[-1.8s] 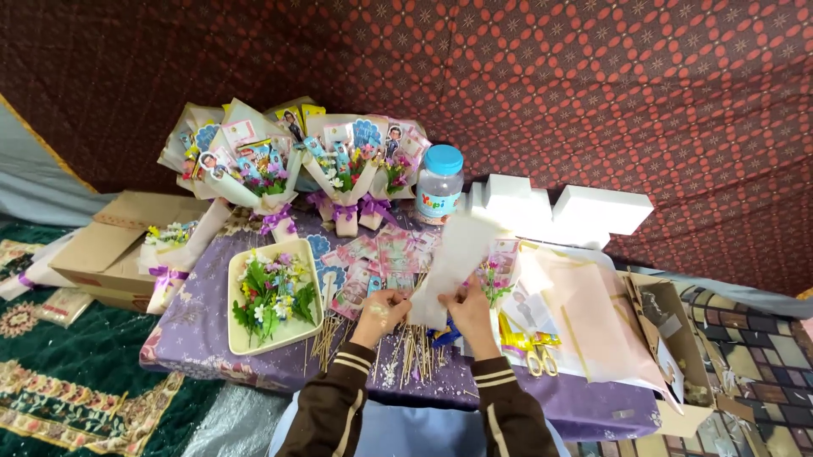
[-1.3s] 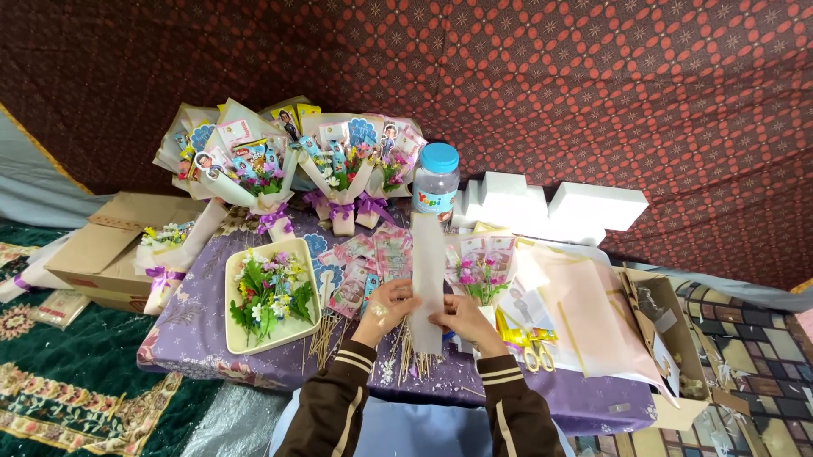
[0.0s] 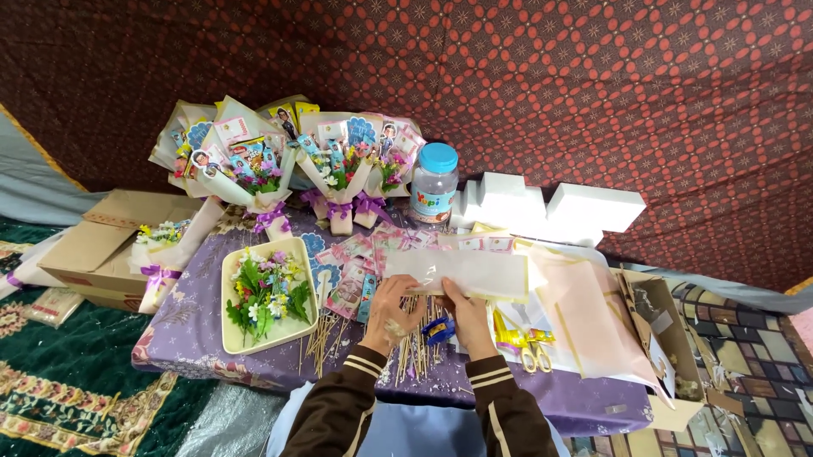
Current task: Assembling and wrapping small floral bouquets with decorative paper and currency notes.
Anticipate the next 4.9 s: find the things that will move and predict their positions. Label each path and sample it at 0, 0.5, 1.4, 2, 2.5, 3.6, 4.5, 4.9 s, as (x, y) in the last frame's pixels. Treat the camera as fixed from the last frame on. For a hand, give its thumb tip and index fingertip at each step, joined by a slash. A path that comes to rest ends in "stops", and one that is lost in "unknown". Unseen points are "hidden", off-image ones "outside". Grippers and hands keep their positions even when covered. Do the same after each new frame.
folded translucent wrapping sheet: (457, 273) (458, 272) (418, 294) (434, 273) (410, 277) (402, 292) (363, 285) (363, 285)
left hand: (419, 295)/(420, 288) (420, 290)/(415, 282) (408, 284)/(379, 256) (419, 291)/(421, 291) (396, 284)/(400, 288) (360, 269)/(368, 274) (426, 304)/(431, 295) (438, 294)/(441, 286)
right hand: (443, 281)/(445, 286) (430, 294)/(433, 290) (427, 298)/(435, 285) (426, 299)/(425, 297) (426, 297)/(427, 293) (422, 302)/(425, 297) (422, 313)/(420, 311) (519, 283)/(523, 281)

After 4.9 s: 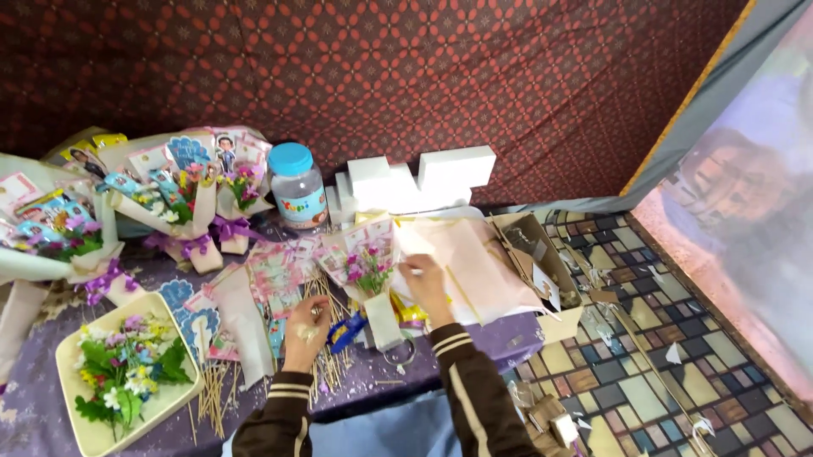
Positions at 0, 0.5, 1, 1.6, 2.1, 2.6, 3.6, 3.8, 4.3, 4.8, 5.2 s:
folded translucent wrapping sheet: (417, 254) (417, 256) (437, 255) (452, 223) (369, 252) (296, 286) (278, 324) (268, 332) (281, 322) (280, 315) (282, 313)
left hand: (326, 307)/(328, 298) (322, 318)/(323, 306) (315, 319)/(315, 307) (336, 308)/(329, 301) (341, 307)/(336, 307) (260, 325)/(256, 315) (286, 317)/(269, 302) (272, 305)/(274, 310) (288, 318)/(280, 309) (285, 314)/(276, 305) (283, 316)/(274, 306)
right hand: (401, 266)/(403, 262) (421, 258)/(418, 254) (446, 270)/(471, 254) (458, 246)/(465, 236) (382, 266)/(394, 255) (291, 346)/(279, 309) (292, 325)/(287, 318) (274, 344)/(287, 309) (292, 320)/(305, 284) (301, 325)/(308, 317) (365, 289)/(386, 292)

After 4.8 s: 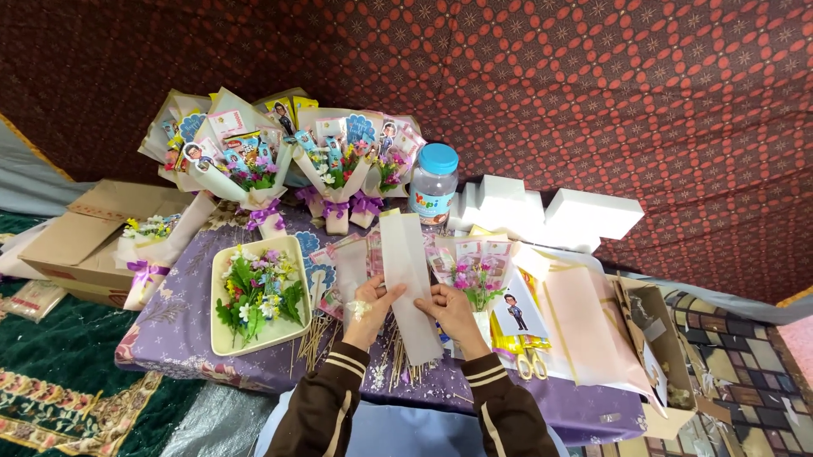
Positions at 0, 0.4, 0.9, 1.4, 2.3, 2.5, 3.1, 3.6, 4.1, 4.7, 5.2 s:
folded translucent wrapping sheet: (409, 287) (407, 286) (409, 283) (401, 274) (406, 268) (407, 277) (412, 267) (405, 259) (408, 259) (399, 259) (391, 250)
purple flower and banknote bouquet with foam base: (476, 279) (473, 283) (471, 279) (477, 270) (474, 278) (474, 278) (474, 278) (474, 278) (477, 271) (473, 250) (443, 249)
right hand: (415, 303)/(422, 299) (475, 296)/(491, 307) (471, 317)/(488, 317) (472, 308)/(485, 317) (414, 315)/(405, 308) (407, 323)/(400, 282) (396, 310)/(421, 303) (415, 296)/(432, 272) (465, 282)/(474, 290) (462, 303)/(478, 298) (433, 307)/(454, 299)

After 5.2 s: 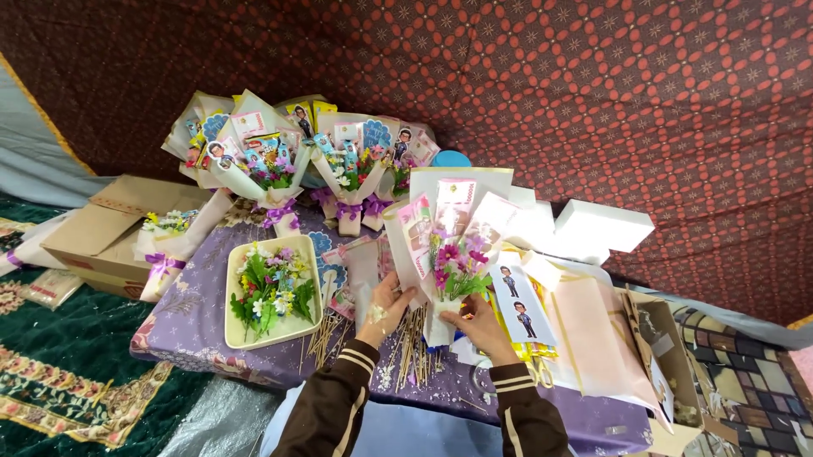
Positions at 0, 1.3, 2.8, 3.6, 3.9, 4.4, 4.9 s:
folded translucent wrapping sheet: (401, 254) (396, 251) (431, 271) (420, 273) (414, 274) (420, 286) (419, 281)
purple flower and banknote bouquet with foam base: (453, 254) (465, 246) (479, 273) stops
left hand: (418, 288)/(414, 274) (417, 294)/(413, 276) (424, 298)/(420, 284) (408, 283)/(416, 287) (387, 272)/(399, 281) (425, 299)/(417, 290) (425, 306)/(417, 297)
right hand: (442, 312)/(463, 304) (439, 302)/(461, 301) (439, 303)/(444, 305) (433, 306)/(444, 306) (431, 309)/(442, 310) (458, 327)/(440, 294) (433, 338)/(423, 318)

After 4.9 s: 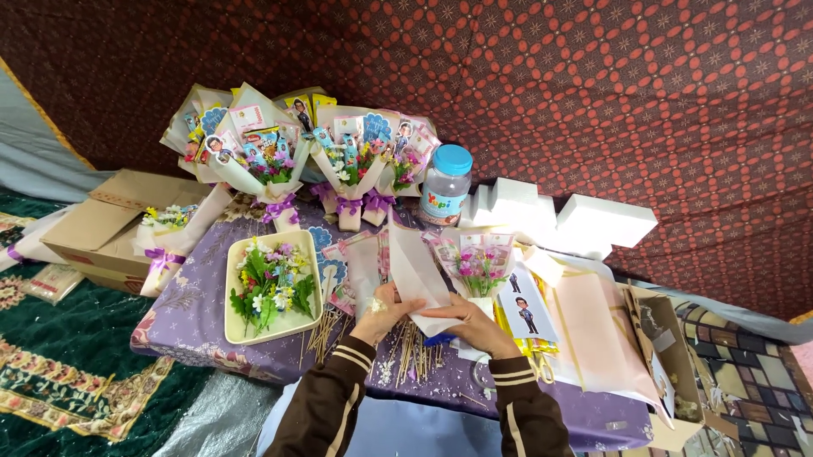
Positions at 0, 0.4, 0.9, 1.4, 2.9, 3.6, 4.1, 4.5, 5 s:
folded translucent wrapping sheet: (419, 277) (419, 271) (419, 266) (408, 253) (350, 245) (326, 243) (313, 237) (304, 238) (312, 238)
blue tape dispenser: (438, 339) (438, 339) (438, 339) (438, 339) (398, 305) (390, 304) stops
left hand: (425, 302)/(417, 292) (426, 305)/(420, 297) (424, 301)/(422, 296) (419, 292)/(418, 287) (389, 259)/(387, 275) (374, 251)/(385, 272) (362, 254)/(374, 272) (355, 254)/(362, 268) (359, 256)/(362, 263)
right hand: (433, 334)/(423, 314) (427, 323)/(436, 304) (419, 308)/(437, 312) (431, 302)/(444, 285) (398, 327)/(409, 319) (417, 305)/(420, 317) (415, 307)/(417, 314) (410, 311)/(413, 315) (400, 324)/(423, 296)

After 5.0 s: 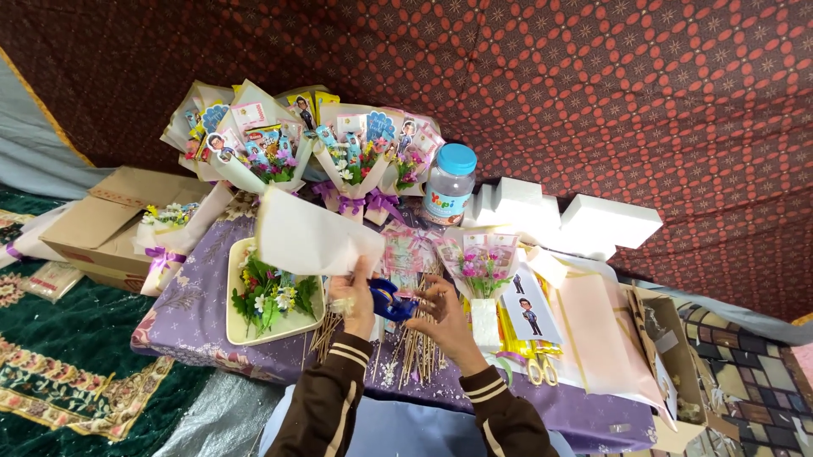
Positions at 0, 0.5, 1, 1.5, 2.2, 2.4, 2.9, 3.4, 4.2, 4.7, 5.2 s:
folded translucent wrapping sheet: (316, 237) (393, 244) (432, 286) (441, 293) (448, 298) (444, 300) (443, 272) (430, 261) (403, 262) (398, 237) (393, 236)
purple flower and banknote bouquet with foam base: (483, 273) (483, 273) (483, 273) (483, 273) (483, 273) (483, 273) (483, 273) (483, 273) (485, 278) (472, 248) (460, 247)
blue tape dispenser: (391, 301) (430, 340) (455, 340) stops
left hand: (363, 255)/(366, 263) (409, 285)/(402, 283) (426, 319)/(425, 307) (427, 329)/(428, 316) (428, 335)/(429, 326) (429, 335)/(429, 328) (437, 303)/(431, 307) (426, 290)/(423, 297) (405, 280)/(402, 279) (402, 273)/(407, 272) (409, 282)/(414, 279)
right hand: (404, 324)/(427, 297) (444, 336)/(451, 314) (441, 315)/(437, 312) (434, 319)/(440, 296) (437, 325)/(442, 298) (437, 325)/(444, 294) (447, 296)/(490, 265) (427, 309)/(473, 262) (474, 317)/(498, 314) (431, 325)/(450, 294) (430, 322)/(446, 298)

